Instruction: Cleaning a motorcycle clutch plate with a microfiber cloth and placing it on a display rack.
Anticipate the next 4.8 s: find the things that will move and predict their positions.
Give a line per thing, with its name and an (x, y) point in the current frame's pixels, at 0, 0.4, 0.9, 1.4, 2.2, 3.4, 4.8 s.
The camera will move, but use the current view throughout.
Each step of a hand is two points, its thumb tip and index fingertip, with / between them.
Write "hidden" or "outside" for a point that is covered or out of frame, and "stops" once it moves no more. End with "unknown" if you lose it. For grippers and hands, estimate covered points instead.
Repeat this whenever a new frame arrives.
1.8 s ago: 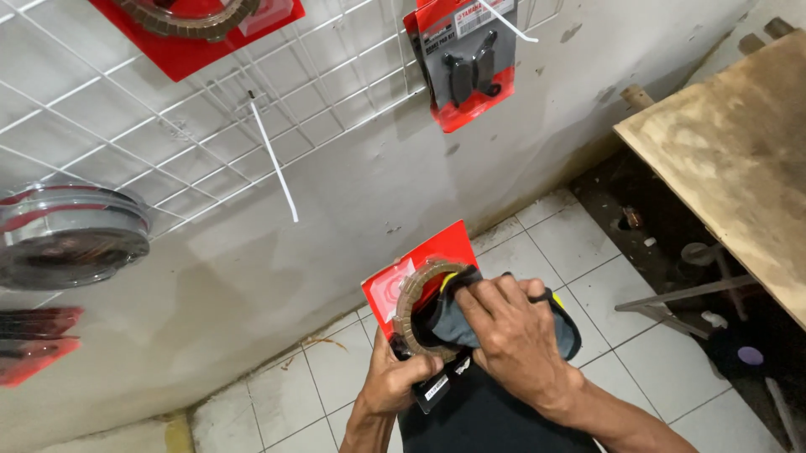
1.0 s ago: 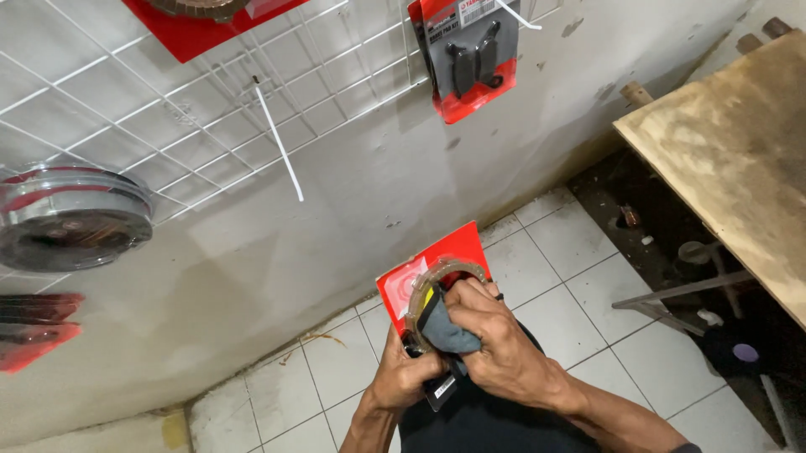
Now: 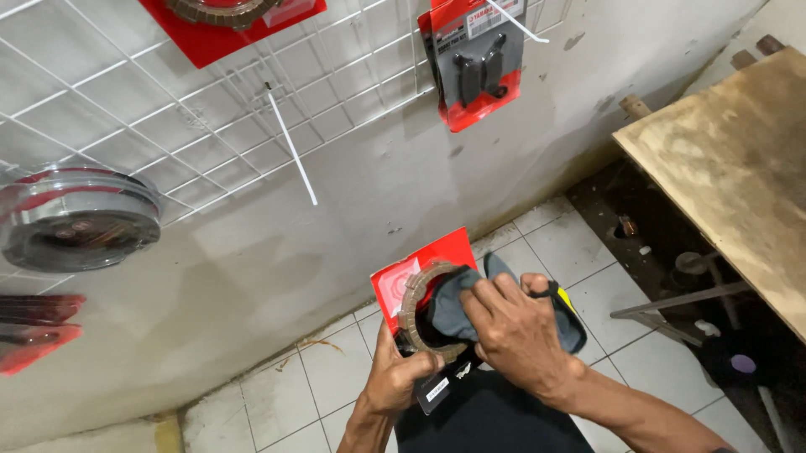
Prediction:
clutch plate in red and black pack: (432, 316) (449, 320) (441, 323) (435, 321) (434, 308) (437, 329) (425, 313)
gray and yellow microfiber cloth: (496, 308) (466, 307) (468, 287) (458, 312) (442, 342) (451, 290) (466, 289)
left hand: (433, 363)/(433, 300) (439, 361)/(450, 304) (439, 364)/(439, 301) (434, 363)/(427, 301) (432, 358)/(432, 305) (427, 372)/(430, 308) (428, 366)/(421, 304)
right hand: (478, 313)/(462, 296) (473, 318)/(443, 288) (464, 301)/(447, 278) (439, 326)/(421, 315) (431, 338)/(448, 344) (449, 315)/(421, 293) (453, 285)/(458, 273)

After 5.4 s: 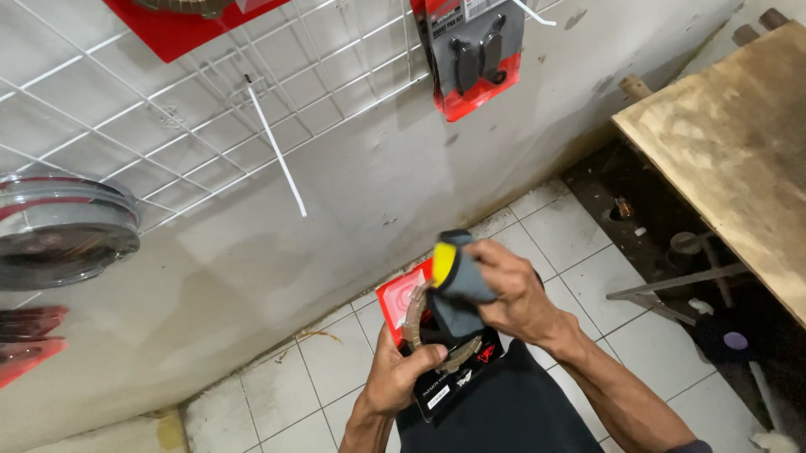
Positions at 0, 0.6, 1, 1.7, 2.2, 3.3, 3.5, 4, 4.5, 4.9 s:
clutch plate in red and black pack: (441, 331) (419, 319) (422, 315) (435, 326) (443, 337) (417, 321) (417, 314) (447, 326) stops
gray and yellow microfiber cloth: (461, 283) (460, 302) (465, 293) (458, 288) (451, 287) (455, 295) (457, 296) (492, 278) (483, 275) (477, 273)
left hand: (437, 355)/(439, 305) (421, 351)/(403, 287) (431, 351)/(418, 294) (428, 356)/(432, 311) (435, 356)/(440, 319) (418, 352)/(418, 310) (433, 344)/(396, 295) (400, 355)/(422, 301) (436, 347)/(438, 323) (435, 346)/(427, 313)
right hand: (457, 295)/(448, 281) (447, 294)/(453, 288) (446, 289)/(458, 291) (450, 292)/(454, 285) (443, 308)/(439, 297) (439, 296)/(450, 295) (440, 296)/(445, 294) (468, 299)/(473, 281) (477, 310)/(460, 287) (471, 299)/(441, 273)

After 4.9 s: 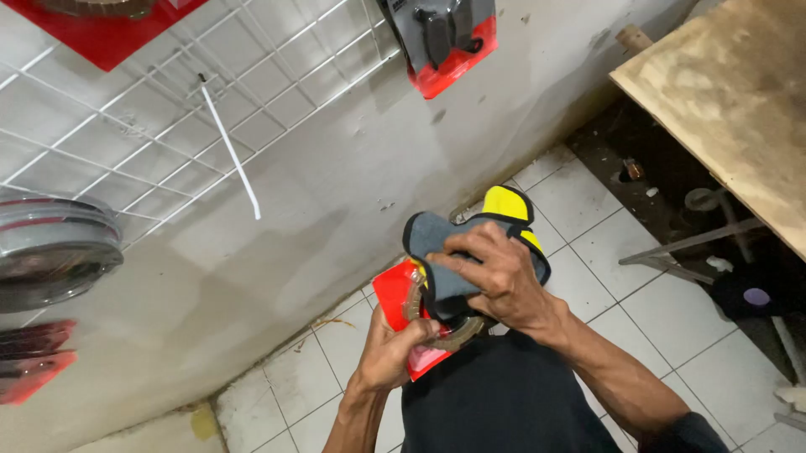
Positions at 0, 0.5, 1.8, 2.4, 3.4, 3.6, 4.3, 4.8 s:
clutch plate in red and black pack: (441, 315) (436, 306) (437, 310) (435, 302) (427, 300) (419, 294) (413, 287) (421, 289)
gray and yellow microfiber cloth: (470, 254) (478, 255) (479, 261) (473, 252) (482, 268) (470, 265) (478, 245) (473, 290)
left hand: (430, 330)/(421, 297) (437, 339)/(430, 276) (442, 333)/(443, 295) (437, 335)/(423, 268) (432, 349)/(389, 292) (426, 339)/(391, 272) (419, 328)/(388, 270) (441, 332)/(415, 302)
right hand: (465, 281)/(431, 257) (470, 286)/(455, 257) (451, 297)/(438, 275) (470, 287)/(449, 250) (450, 279)/(465, 261) (453, 270)/(461, 255) (453, 256)/(474, 258) (444, 274)/(455, 253)

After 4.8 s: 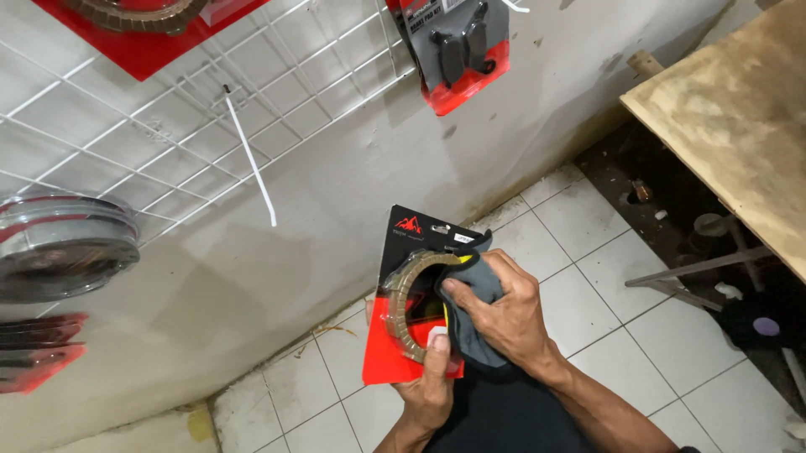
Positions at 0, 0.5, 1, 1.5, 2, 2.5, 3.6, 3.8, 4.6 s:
clutch plate in red and black pack: (423, 302) (453, 312) (452, 322) (453, 325) (457, 330) (454, 327) (424, 302) (430, 301) (445, 330)
gray and yellow microfiber cloth: (475, 305) (502, 277) (485, 273) (481, 288) (474, 279) (474, 275) (475, 313) (466, 320) (498, 289)
left hand: (442, 346)/(417, 315) (441, 350)/(443, 290) (442, 349)/(449, 323) (444, 354)/(452, 319) (442, 353)/(453, 317) (443, 350)/(450, 318) (427, 328)/(425, 308) (430, 325)/(432, 303) (429, 349)/(436, 319)
right hand: (447, 288)/(458, 268) (478, 292)/(476, 266) (480, 298)/(447, 275) (459, 312)/(442, 287) (463, 314)/(433, 306) (459, 309)/(437, 293) (470, 331)/(469, 332) (447, 337)/(442, 336) (470, 262)/(475, 267)

